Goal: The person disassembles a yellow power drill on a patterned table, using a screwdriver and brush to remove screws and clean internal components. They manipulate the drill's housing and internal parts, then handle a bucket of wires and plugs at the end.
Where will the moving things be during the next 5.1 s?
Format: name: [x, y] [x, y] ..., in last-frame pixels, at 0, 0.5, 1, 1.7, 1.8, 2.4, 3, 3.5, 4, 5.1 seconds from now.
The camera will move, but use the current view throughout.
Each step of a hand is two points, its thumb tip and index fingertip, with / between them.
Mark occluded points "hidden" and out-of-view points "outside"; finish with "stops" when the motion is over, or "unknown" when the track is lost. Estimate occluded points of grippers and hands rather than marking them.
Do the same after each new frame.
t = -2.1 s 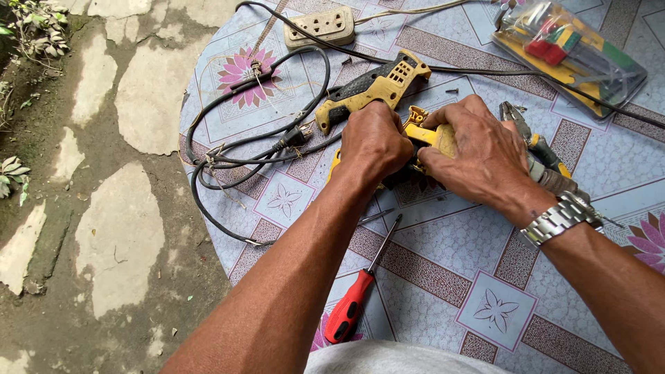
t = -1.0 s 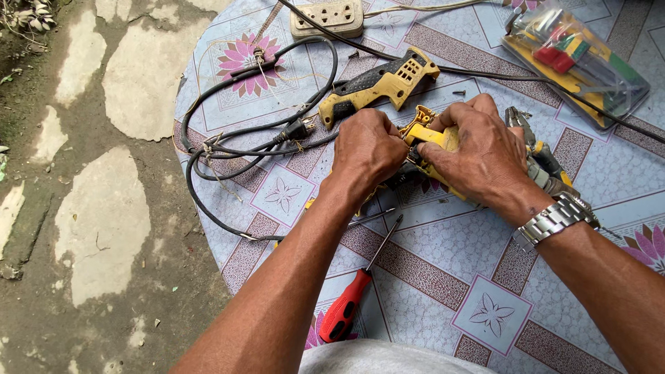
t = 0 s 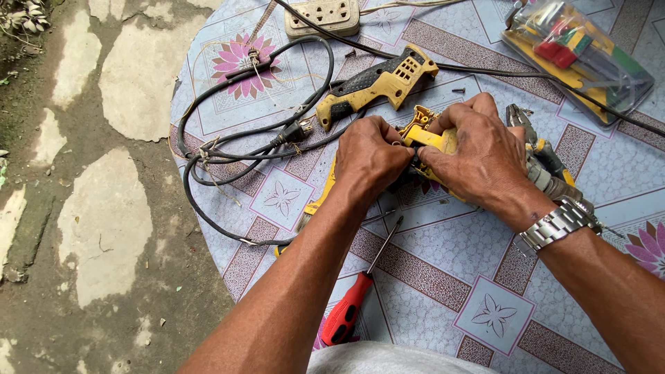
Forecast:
yellow power drill with open housing: [447, 145] [447, 143] [442, 143] [442, 142] [441, 141] [441, 141] [436, 139] [435, 138] [442, 138] [436, 146]
left hand: [409, 151]/[398, 147] [387, 141]/[385, 133] [391, 150]/[389, 148] [404, 148]/[401, 147] [404, 148]/[400, 148] [380, 147]/[378, 142] [391, 148]/[390, 144] [399, 144]/[395, 145] [406, 151]/[397, 146] [407, 142]/[373, 118]
right hand: [421, 159]/[439, 135] [422, 156]/[439, 133] [418, 153]/[433, 129] [415, 153]/[434, 130] [415, 154]/[434, 132] [416, 151]/[434, 129] [413, 150]/[431, 128] [413, 151]/[429, 127] [417, 153]/[433, 126] [421, 179]/[427, 120]

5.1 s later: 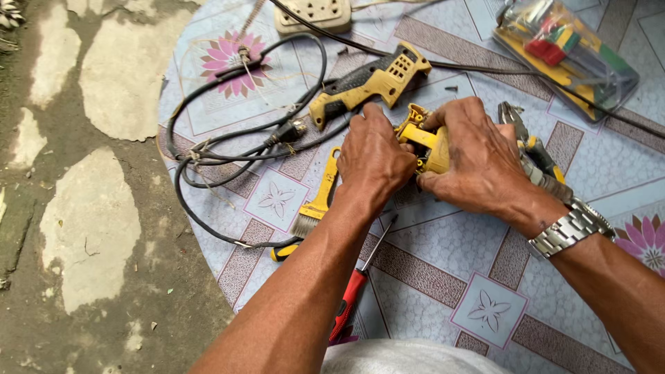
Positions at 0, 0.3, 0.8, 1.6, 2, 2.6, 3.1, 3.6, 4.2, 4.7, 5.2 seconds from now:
yellow power drill with open housing: [439, 152] [440, 151] [440, 149] [465, 163] [466, 158] stops
left hand: [410, 148]/[375, 122] [385, 136]/[370, 131] [377, 163]/[368, 162] [387, 162]/[377, 158] [404, 157]/[395, 153] [414, 168]/[393, 143] [405, 197]/[386, 154] [401, 197]/[375, 157] [402, 194]/[376, 153] [397, 197]/[398, 149] [400, 192]/[419, 157]
right hand: [423, 185]/[430, 126] [419, 183]/[435, 122] [417, 181]/[439, 113] [523, 202]/[543, 162] [530, 214]/[551, 175] [526, 203]/[539, 180] [526, 202]/[536, 180] [524, 208]/[542, 174] [529, 205]/[536, 184] [528, 199]/[533, 183] [529, 198]/[536, 185]

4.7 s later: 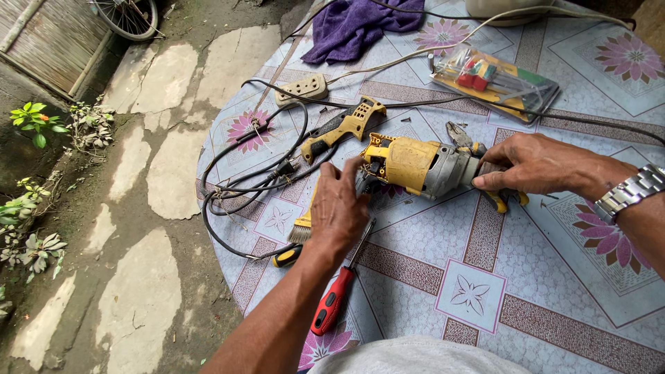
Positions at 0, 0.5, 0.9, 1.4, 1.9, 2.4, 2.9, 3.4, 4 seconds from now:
yellow power drill with open housing: [409, 164] [410, 161] [411, 165] [413, 160] [404, 152] [406, 150] [401, 155] [400, 160] [398, 168]
yellow paintbrush: [306, 218] [306, 218] [306, 218] [306, 218] [306, 218] [306, 218] [306, 218] [313, 210] [316, 209]
left hand: [365, 200]/[358, 163] [364, 194]/[374, 165] [372, 189]/[375, 173] [345, 192]/[343, 183] [340, 167]/[353, 159] [360, 154]/[360, 155] [318, 165]/[319, 166] [315, 236]/[308, 219] [298, 233]/[282, 213]
right hand: [473, 186]/[482, 177] [474, 185]/[485, 178] [475, 188]/[489, 177] [464, 181]/[483, 158] [385, 173]/[416, 138] [375, 171]/[412, 138] [369, 175]/[405, 136] [381, 181]/[404, 137] [385, 195]/[395, 148]

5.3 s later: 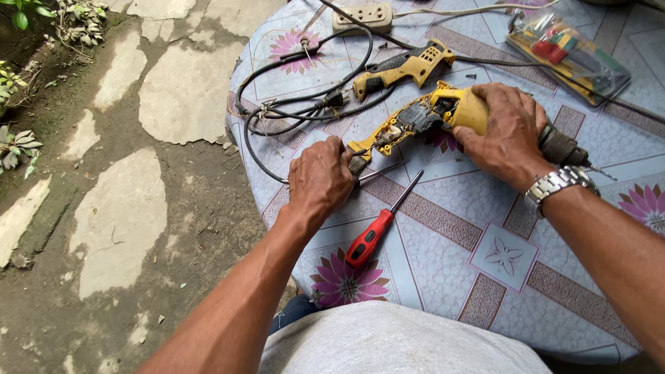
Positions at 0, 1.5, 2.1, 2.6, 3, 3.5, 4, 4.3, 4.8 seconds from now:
yellow power drill with open housing: [470, 111] [490, 102] [495, 96] stops
left hand: [349, 154]/[340, 159] [375, 147]/[369, 148] [373, 142]/[373, 147] [369, 138]/[372, 142] [373, 136]/[370, 139] [370, 128]/[372, 133] [384, 112]/[376, 115] [386, 112]/[386, 114] [379, 123]/[380, 125]
right hand: [456, 135]/[474, 91] [393, 137]/[406, 98] [399, 134]/[402, 103] [402, 129]/[406, 99] [402, 128]/[406, 99] [402, 130]/[404, 101] [402, 129]/[400, 108] stops

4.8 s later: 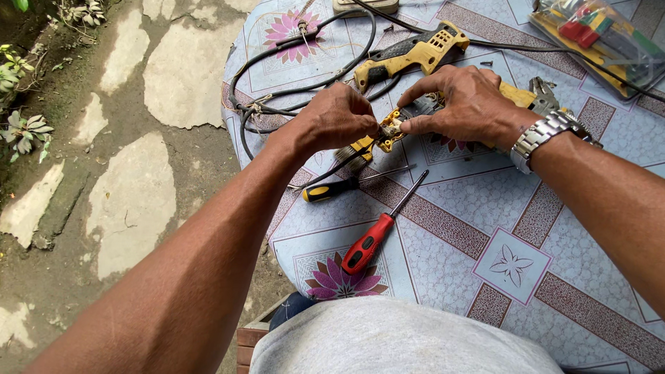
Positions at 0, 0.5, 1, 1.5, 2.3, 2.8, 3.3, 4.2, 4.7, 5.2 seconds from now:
yellow power drill with open housing: [514, 99] [513, 99] [511, 102] [512, 105] [506, 111] stops
red-handled screwdriver: [373, 235] [373, 235] [373, 235] [373, 235] [370, 235] [374, 206] [349, 166] [361, 129] [370, 102] [373, 85]
black power cord with plug: [281, 111] [277, 116] [283, 118] [289, 111] [265, 131] stops
left hand: [377, 129]/[380, 130] [371, 127]/[376, 125] [376, 135]/[375, 134] [382, 132]/[371, 139] [391, 196]/[367, 200] [365, 213]/[362, 206] [353, 175]/[353, 166] [371, 103]/[364, 81] [362, 100]/[365, 79] [368, 94]/[367, 71]
right hand: [403, 137]/[404, 109] [403, 136]/[404, 109] [403, 139]/[405, 110] [399, 143]/[402, 114] [394, 146]/[398, 119] [396, 146]/[398, 119] [397, 143]/[396, 123] [398, 152]/[398, 135] [396, 154]/[396, 139] [395, 155]/[394, 140]

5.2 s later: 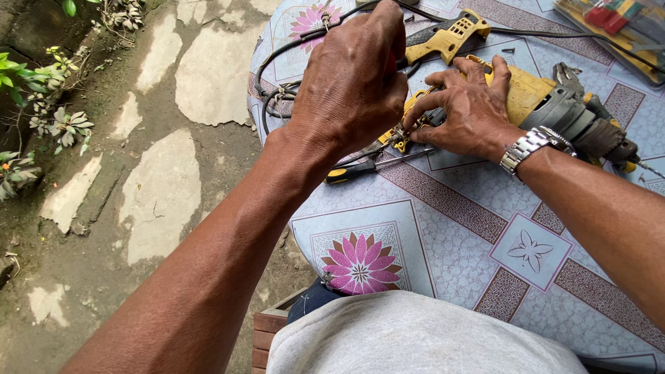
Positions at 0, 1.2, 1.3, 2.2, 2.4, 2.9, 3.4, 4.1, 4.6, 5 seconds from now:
red-handled screwdriver: [392, 64] [405, 91] [405, 92] hidden hidden hidden hidden hidden hidden hidden
left hand: [386, 75]/[386, 51] [394, 79]/[411, 75] [399, 91]/[408, 89] [420, 101]/[418, 81] [419, 82]/[427, 79] [425, 90]/[415, 87] [410, 103]/[409, 86] [420, 84]/[404, 87] [436, 78]/[410, 74] [440, 79]/[433, 84]
right hand: [411, 144]/[411, 129] [411, 143]/[411, 129] [411, 143]/[410, 128] [403, 138]/[411, 121] [401, 136]/[413, 121] [403, 130]/[425, 73] [410, 127]/[417, 118] [408, 131]/[418, 127] [406, 133]/[415, 126] [399, 132]/[412, 113]

